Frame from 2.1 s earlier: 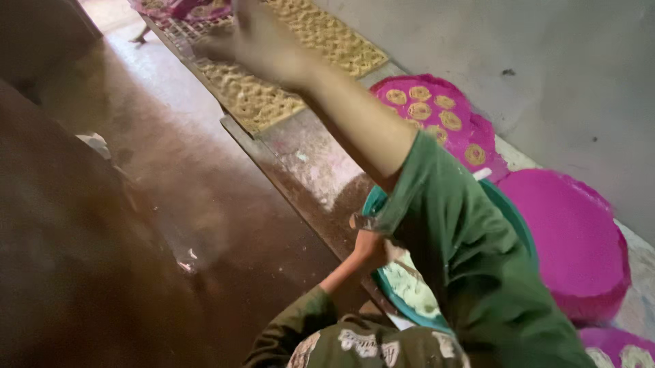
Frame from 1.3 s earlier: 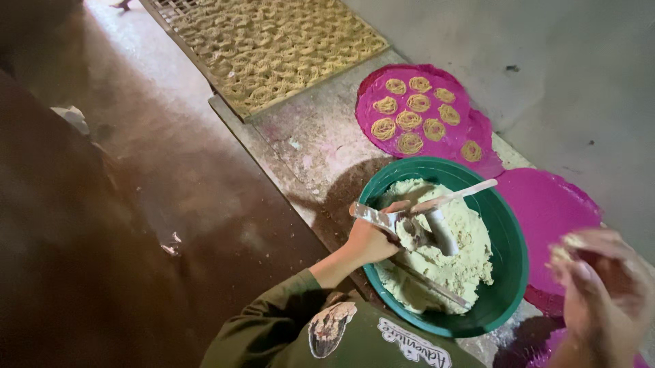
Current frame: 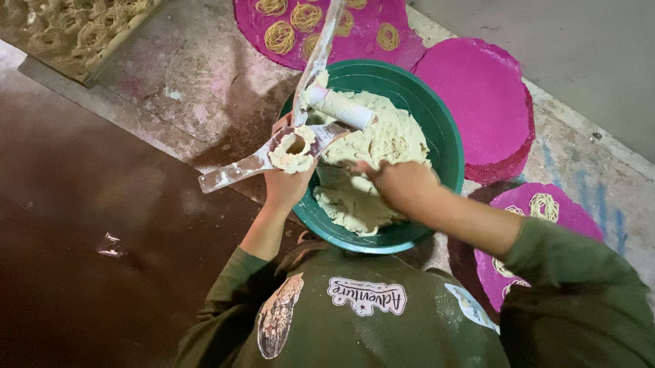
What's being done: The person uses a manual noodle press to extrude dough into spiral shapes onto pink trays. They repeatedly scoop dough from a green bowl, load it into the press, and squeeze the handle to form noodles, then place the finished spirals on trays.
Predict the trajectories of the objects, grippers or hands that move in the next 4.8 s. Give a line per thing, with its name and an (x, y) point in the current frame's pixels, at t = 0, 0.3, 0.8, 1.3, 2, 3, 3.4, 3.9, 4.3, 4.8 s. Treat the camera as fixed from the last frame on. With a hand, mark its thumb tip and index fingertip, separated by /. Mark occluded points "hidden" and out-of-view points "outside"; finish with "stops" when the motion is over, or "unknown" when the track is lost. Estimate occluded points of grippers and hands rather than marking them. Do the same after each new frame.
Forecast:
wooden noodle press: (299, 139) (300, 139) (323, 152) (352, 165) (330, 126) (361, 156) (333, 148) (341, 146) (341, 142) (330, 100)
long metal knife: (353, 169) (370, 200) (419, 217) (412, 184) (397, 119) (396, 173) (412, 186) (408, 180) (395, 169) (378, 177)
left hand: (318, 150)/(300, 116) (319, 150)/(300, 116) (332, 149)/(325, 123) (358, 185)/(359, 150) (335, 140)/(326, 101) (357, 166)/(360, 131) (337, 170)/(336, 137) (350, 171)/(339, 133) (342, 157)/(341, 119) (334, 125)/(331, 89)
right hand: (387, 181)/(362, 159) (389, 214)/(384, 207) (450, 229)/(431, 219) (405, 200)/(393, 187) (424, 162)/(416, 134) (412, 184)/(401, 176) (448, 191)/(439, 183) (430, 186)/(424, 180) (411, 181)/(391, 171) (384, 191)/(376, 174)

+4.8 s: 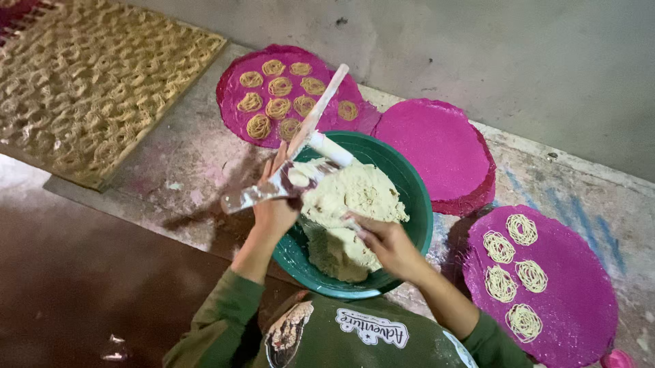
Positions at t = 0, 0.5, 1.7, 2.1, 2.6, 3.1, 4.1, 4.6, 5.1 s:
wooden noodle press: (299, 167) (277, 153) (600, 312) outside (595, 335) (593, 344) (574, 325) (559, 311) (576, 332)
long metal knife: (350, 222) (346, 239) (395, 275) stops
round pink mesh tray with pale spirals: (540, 286) (540, 286) (540, 286) (512, 283) (552, 291) stops
left hand: (307, 186)/(297, 158) (290, 181)/(285, 167) (549, 310)/(532, 278) (464, 302)/(446, 271) (535, 243)/(534, 227) (531, 268)/(544, 256) (506, 240)/(520, 248) (486, 264)/(495, 291) (557, 278)/(557, 266)
right hand: (362, 235)/(353, 221) (364, 246)/(358, 237) outside/(598, 361) outside outside outside (621, 357)/outside (602, 347)/(577, 357) outside

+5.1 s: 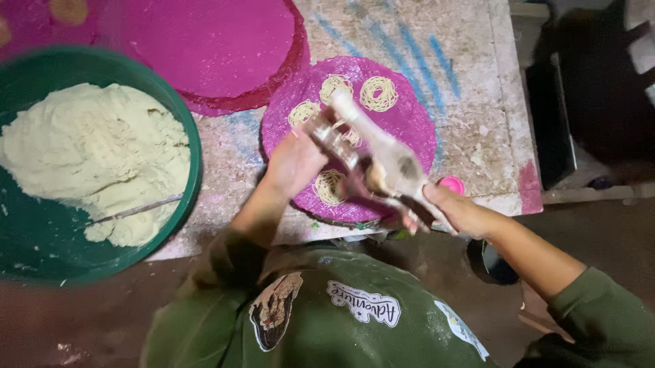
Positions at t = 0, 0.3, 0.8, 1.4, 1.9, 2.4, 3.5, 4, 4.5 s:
wooden noodle press: (385, 170) (401, 154) (404, 144) (402, 136) (422, 133) (411, 110) (414, 101) (439, 103) (421, 150)
left hand: (323, 129)/(347, 110) (332, 79)/(348, 90) (331, 73)/(347, 87) (332, 67)/(359, 75) (353, 140)/(354, 124) (331, 36)/(353, 58) (350, 60)/(379, 61) (368, 105)/(368, 82) (351, 80)/(367, 105)
right hand: (429, 188)/(404, 213) (440, 167)/(431, 204) (435, 161)/(435, 193) (436, 158)/(436, 184) (448, 158)/(438, 171) (445, 125)/(444, 157) (446, 118)/(446, 140) (465, 127)/(457, 151) (452, 168)/(447, 175)

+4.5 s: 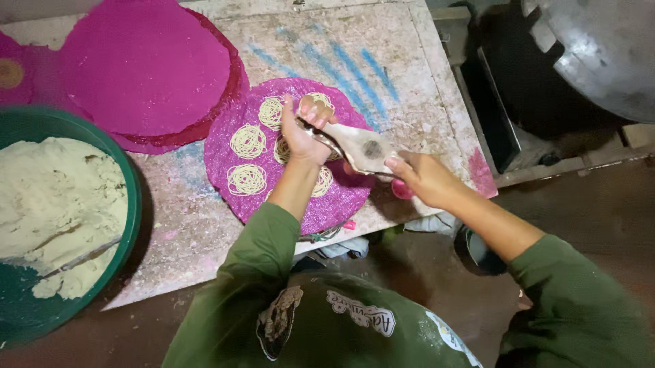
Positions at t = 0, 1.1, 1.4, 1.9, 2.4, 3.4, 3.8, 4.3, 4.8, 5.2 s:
wooden noodle press: (360, 149) (371, 141) (388, 123) (198, 261) (29, 333) outside outside outside (19, 233) outside
long metal knife: (82, 259) (82, 259) (82, 259) (82, 259) (82, 259) (55, 213) (103, 225) (92, 221) outside outside
left hand: (284, 95)/(303, 116) (320, 111)/(348, 136) (341, 145)/(331, 129) (251, 325)/(272, 294) (152, 316)/(174, 302) outside outside outside (39, 246)/(14, 223) (25, 243)/outside
right hand: (389, 161)/(391, 169) (402, 158)/(407, 166) (409, 146)/(413, 158) (294, 265)/(293, 191) (108, 310)/(136, 279) (91, 212)/(70, 207) (131, 224)/(131, 221) (93, 223)/(86, 223) outside outside

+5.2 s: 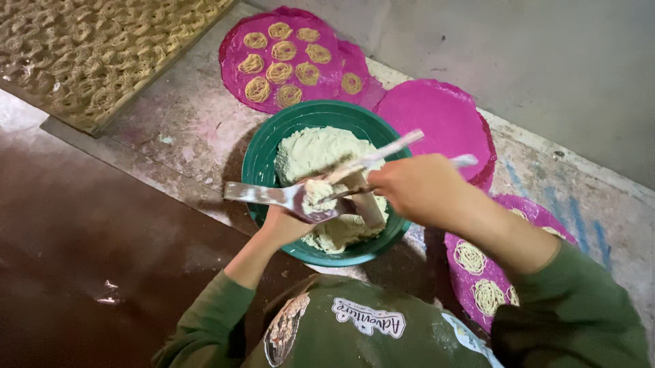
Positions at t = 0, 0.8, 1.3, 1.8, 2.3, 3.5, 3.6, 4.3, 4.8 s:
wooden noodle press: (319, 194) (308, 176) (300, 166) (303, 150) (280, 147) (560, 285) (607, 316) outside outside
long metal knife: (368, 187) (362, 172) (365, 175) (356, 177) (333, 217) hidden hidden hidden (360, 246)
round bright pink mesh tray: (432, 128) (432, 128) (432, 128) (432, 128) (432, 128) (432, 128) (431, 141) (449, 143) (506, 260)
left hand: (329, 214)/(324, 183) (317, 185)/(314, 150) (316, 175)/(306, 147) (310, 169)/(299, 144) (291, 188)/(288, 165) (471, 221)/(490, 196) (462, 201)/(477, 182) (482, 163)/(471, 150) (505, 314)/(528, 310)
right hand: (376, 199)/(378, 193) (404, 191)/(399, 182) (390, 193)/(377, 177) (360, 193)/(352, 175) (347, 209)/(338, 182) (537, 362)/(534, 320) outside/(563, 340) outside outside

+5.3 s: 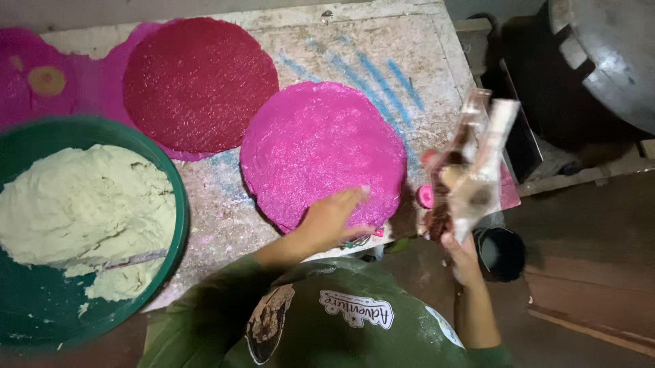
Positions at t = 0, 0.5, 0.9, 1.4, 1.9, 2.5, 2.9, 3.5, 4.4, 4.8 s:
wooden noodle press: (463, 182) (349, 194) (339, 179) (333, 179) (334, 172) (343, 155) (368, 152) (359, 158) (291, 133) (292, 132)
left hand: (370, 231)/(363, 191) (271, 149)/(287, 132) (254, 138)/(263, 124) (244, 134)/(263, 138) (249, 123)/(264, 128) (300, 183)/(301, 175) (286, 203)/(286, 190) (296, 192)/(300, 172) (208, 101)/(224, 108) (210, 102)/(225, 108)
right hand: (450, 231)/(438, 205) (396, 197)/(372, 227) (388, 179)/(380, 216) (374, 184)/(385, 220) (371, 180)/(387, 211) (375, 173)/(367, 187) (398, 176)/(369, 175) (395, 175)/(372, 189) (325, 139)/(342, 158) (328, 136)/(340, 153)

